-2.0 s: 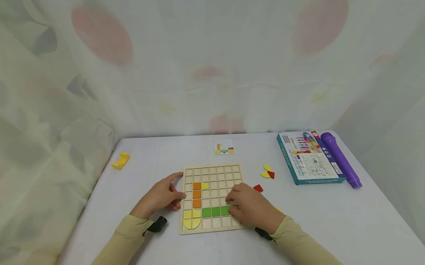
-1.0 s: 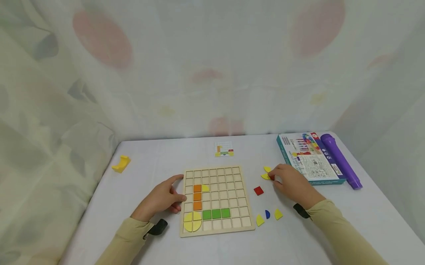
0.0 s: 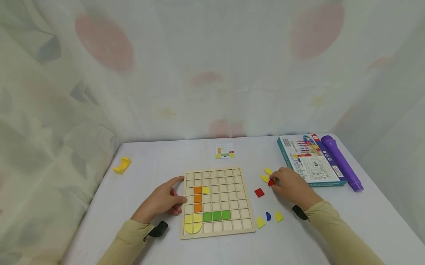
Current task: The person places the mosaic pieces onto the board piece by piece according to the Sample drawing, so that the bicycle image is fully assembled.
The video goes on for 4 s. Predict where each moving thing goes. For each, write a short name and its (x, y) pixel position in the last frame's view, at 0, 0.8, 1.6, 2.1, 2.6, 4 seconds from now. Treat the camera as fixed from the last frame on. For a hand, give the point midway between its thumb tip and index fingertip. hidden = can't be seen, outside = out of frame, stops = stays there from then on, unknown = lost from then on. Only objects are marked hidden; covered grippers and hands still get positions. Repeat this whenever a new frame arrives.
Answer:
red quarter-circle tile: (271, 183) (270, 186) (236, 203) stops
right hand: (267, 186) (265, 189) (232, 205) (230, 206) (230, 207) (251, 195)

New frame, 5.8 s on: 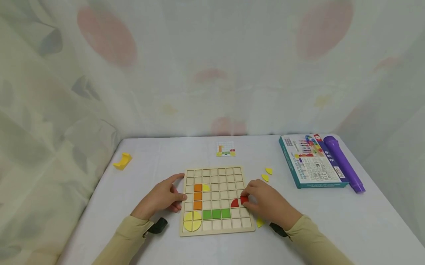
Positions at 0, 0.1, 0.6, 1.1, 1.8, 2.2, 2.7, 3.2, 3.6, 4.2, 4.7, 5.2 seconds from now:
yellow quarter-circle tile: (260, 222) (260, 222) (260, 222) (260, 222) (260, 222) (260, 222) (260, 223) (261, 224) (261, 219) (237, 212) stops
right hand: (239, 203) (238, 203) (237, 204) (237, 205) (252, 208) (255, 222) (256, 224) (258, 226) (257, 222) (234, 214) stops

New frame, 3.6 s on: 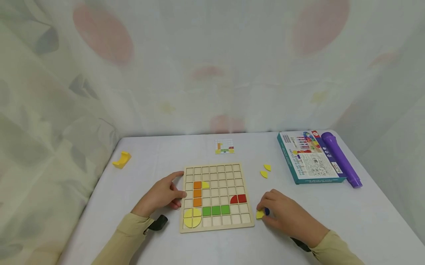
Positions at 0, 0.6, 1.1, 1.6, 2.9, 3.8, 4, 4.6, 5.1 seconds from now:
yellow quarter-circle tile: (260, 214) (236, 208) stops
right hand: (256, 217) (233, 210) (232, 210) (232, 211) (269, 212) (275, 218) (273, 218) (277, 213) (279, 218)

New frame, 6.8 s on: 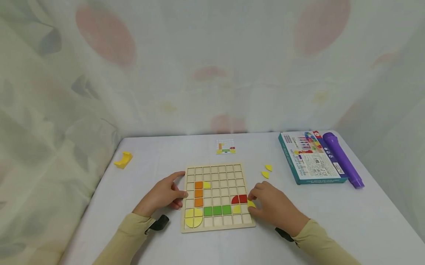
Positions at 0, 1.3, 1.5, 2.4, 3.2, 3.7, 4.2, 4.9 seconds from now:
yellow quarter-circle tile: (269, 168) (269, 168) (269, 168) (269, 168) (269, 168) (269, 166) (269, 167) (247, 197)
right hand: (246, 207) (241, 212) (242, 213) (240, 212) (249, 188) (263, 168) (264, 169) (241, 201)

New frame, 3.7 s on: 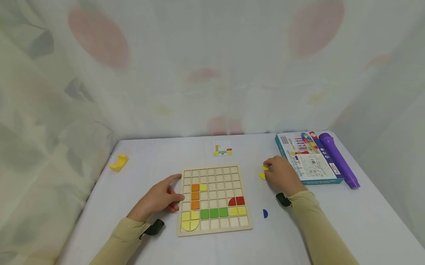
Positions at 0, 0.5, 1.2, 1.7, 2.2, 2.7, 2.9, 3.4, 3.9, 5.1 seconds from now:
yellow quarter-circle tile: (266, 168) (266, 169) (243, 200) (236, 220) stops
right hand: (260, 170) (261, 171) (238, 204) (231, 224) (230, 224) (228, 224) (231, 224) (228, 226) (231, 222) (261, 180)

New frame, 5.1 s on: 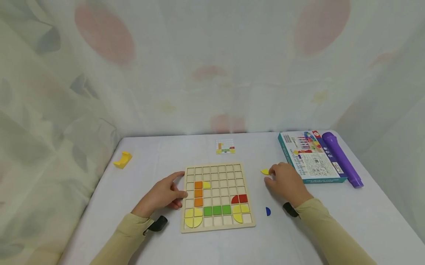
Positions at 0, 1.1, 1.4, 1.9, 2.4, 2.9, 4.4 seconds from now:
yellow quarter-circle tile: (265, 172) (261, 182) (256, 197) (248, 215) stops
right hand: (264, 178) (255, 186) (250, 201) (242, 220) (240, 221) (242, 219) (260, 213)

